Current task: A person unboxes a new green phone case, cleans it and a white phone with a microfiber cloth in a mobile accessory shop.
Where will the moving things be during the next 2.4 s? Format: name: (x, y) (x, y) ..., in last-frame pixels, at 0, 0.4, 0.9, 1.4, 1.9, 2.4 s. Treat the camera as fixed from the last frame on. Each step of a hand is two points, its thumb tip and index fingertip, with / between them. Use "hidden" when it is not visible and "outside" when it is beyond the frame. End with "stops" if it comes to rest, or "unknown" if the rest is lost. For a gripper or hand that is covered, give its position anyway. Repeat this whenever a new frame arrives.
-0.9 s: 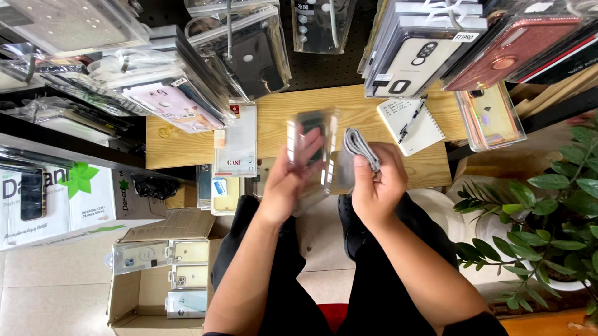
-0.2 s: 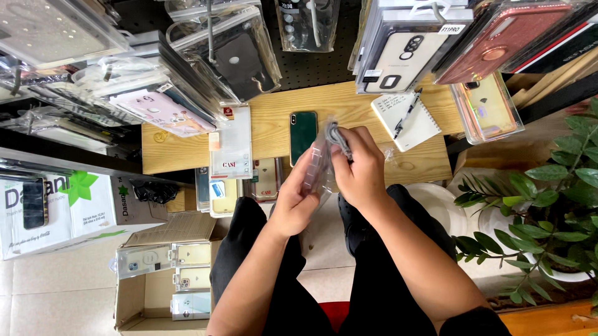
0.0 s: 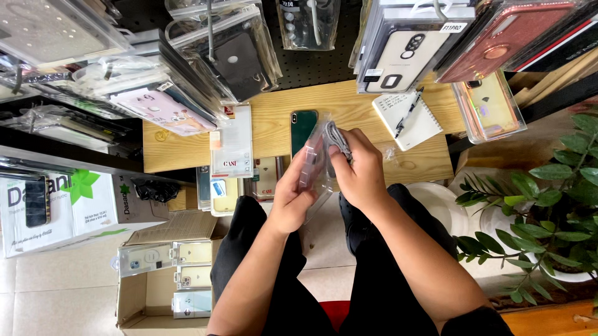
clear plastic case packaging: (316, 159) (295, 155) (269, 153) (260, 153) (284, 145) (327, 144)
folded gray microfiber cloth: (337, 140) (322, 161) (309, 180) (301, 192) (295, 200) (319, 153)
left hand: (318, 193)/(309, 146) (294, 173)/(280, 133) (265, 167)/(244, 129) (249, 160)/(236, 122) (265, 162)/(271, 124) (317, 170)/(315, 139)
right hand: (334, 146)/(330, 137) (318, 169)/(318, 170) (307, 185)/(314, 195) (301, 194)/(296, 189) (290, 203)/(288, 209) (314, 157)/(315, 152)

